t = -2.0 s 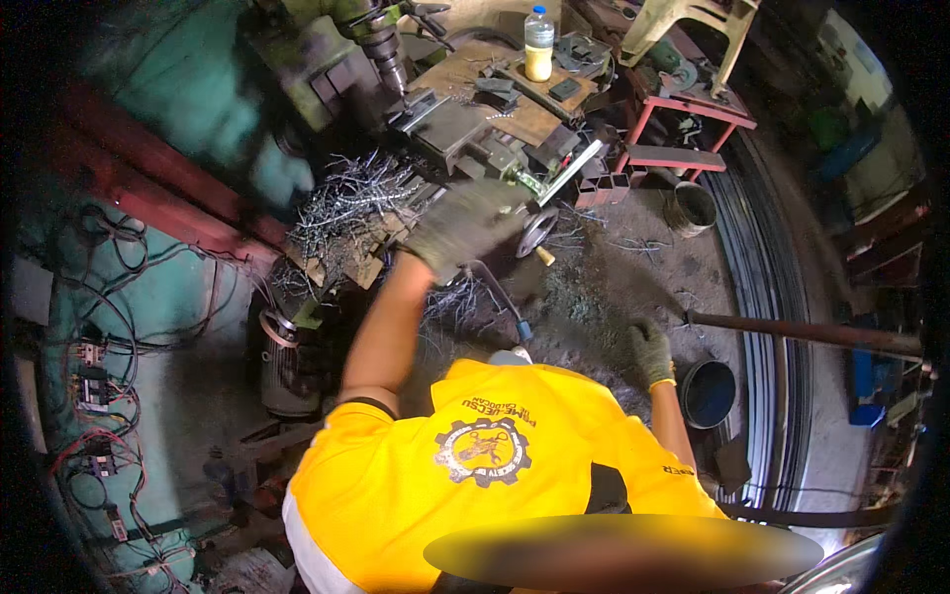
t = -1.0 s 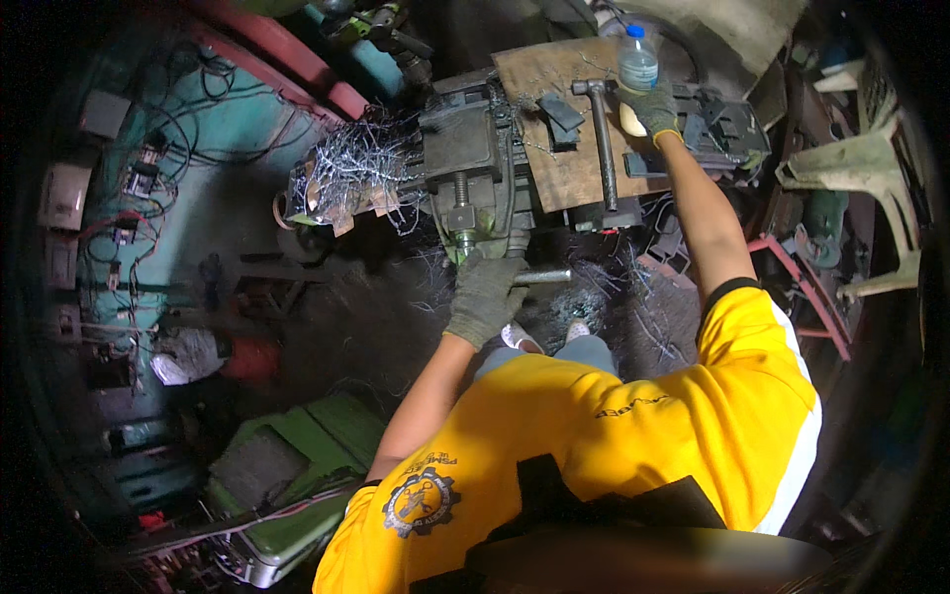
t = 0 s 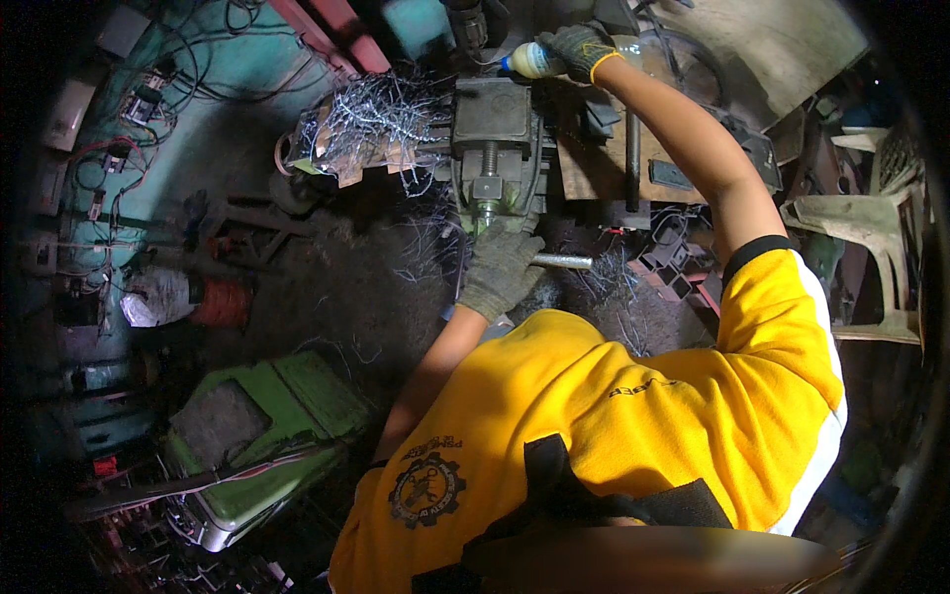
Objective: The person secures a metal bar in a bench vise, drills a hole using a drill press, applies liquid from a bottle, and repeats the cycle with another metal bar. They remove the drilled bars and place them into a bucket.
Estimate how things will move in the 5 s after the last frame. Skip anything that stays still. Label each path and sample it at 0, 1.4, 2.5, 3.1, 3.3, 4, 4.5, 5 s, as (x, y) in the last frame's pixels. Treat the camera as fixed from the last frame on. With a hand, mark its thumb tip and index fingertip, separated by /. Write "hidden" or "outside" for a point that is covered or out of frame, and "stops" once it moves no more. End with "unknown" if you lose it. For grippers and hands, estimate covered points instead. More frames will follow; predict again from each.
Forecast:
plastic bottle with blue cap: (540, 59) (578, 38) (697, 111) (705, 109) stops
left hand: (536, 270)/(537, 247) (537, 270)/(541, 243) (524, 251)/(528, 223) (543, 563)/(570, 516) (543, 558)/(564, 502) outside/(192, 528) (280, 457)/(264, 424) (259, 504)/(242, 491)
right hand: (566, 63)/(544, 40) (574, 75)/(594, 40) (702, 128)/(725, 128) unknown

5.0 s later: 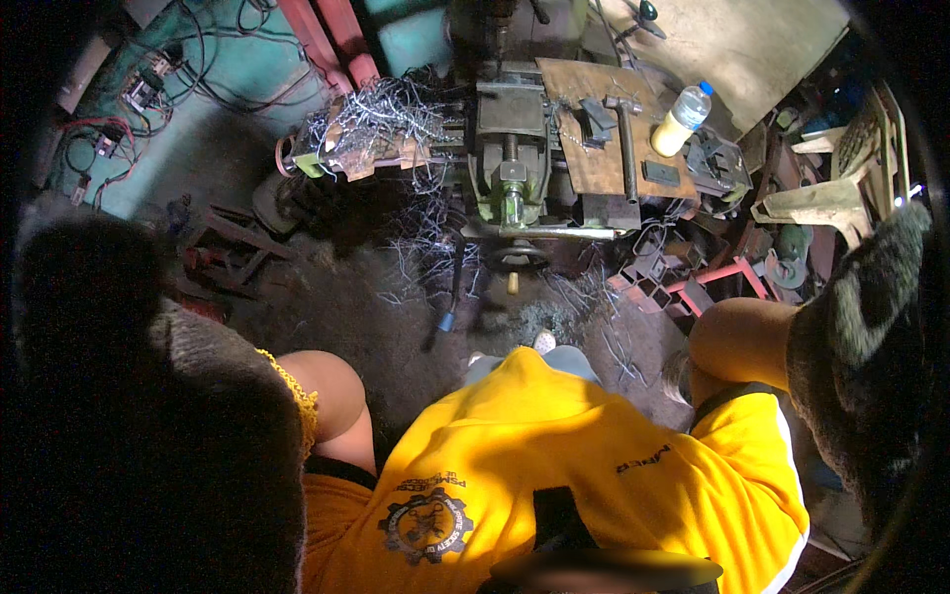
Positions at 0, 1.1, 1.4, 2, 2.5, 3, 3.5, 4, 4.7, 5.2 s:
left hand: (330, 430)/(320, 380) (550, 230)/(547, 211) (583, 233)/(568, 222) (574, 228)/(559, 225) (573, 236)/(561, 229) (579, 224)/(561, 222) (577, 224)/(562, 221) (578, 226)/(562, 223) (575, 227)/(563, 228) (573, 213)/(559, 213)
right hand: (836, 324)/(849, 272) (643, 33)/(655, 28) outside stops

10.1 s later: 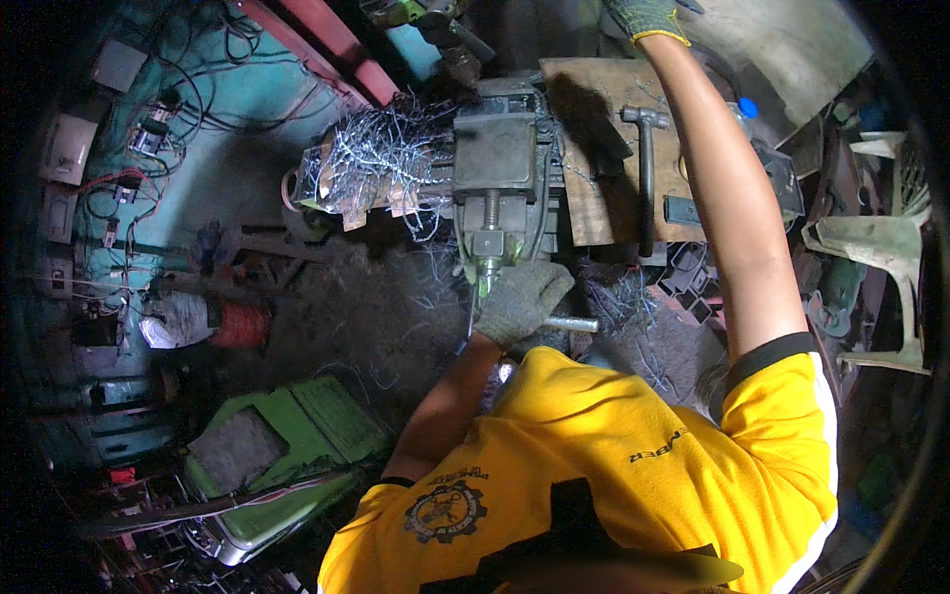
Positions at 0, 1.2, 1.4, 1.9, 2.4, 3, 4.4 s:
left hand: (564, 284)/(560, 276) (549, 1)/(532, 4) (565, 109)/(565, 95) (551, 313)/(549, 303) (562, 310)/(555, 310) (565, 296)/(552, 296) (574, 285)/(560, 283)

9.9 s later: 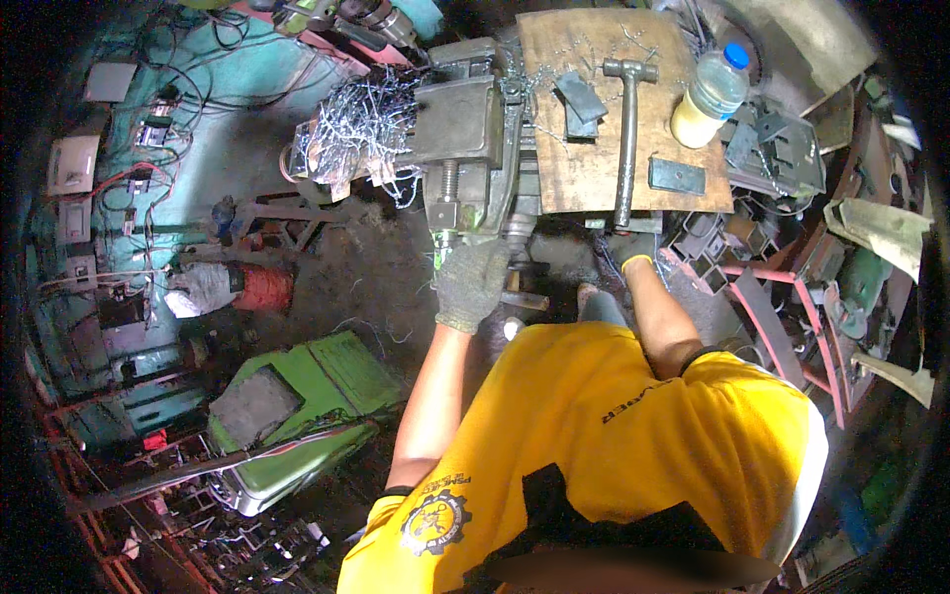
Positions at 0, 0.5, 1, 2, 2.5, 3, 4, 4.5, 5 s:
metal hammer: (626, 138) (626, 138) (636, 121) hidden hidden (525, 566) (625, 144) stops
left hand: (501, 256)/(500, 247) (497, 252)/(496, 243) (529, 290)/(523, 267) (547, 422)/(560, 427) outside (480, 538)/(498, 489) (408, 146)/(413, 137) (451, 89)/(458, 80) (451, 64)/(457, 57)
right hand: (602, 237)/(612, 235) (615, 200)/(632, 177) (621, 152)/(628, 151) (524, 407)/(521, 403) (251, 460)/(237, 382) unknown

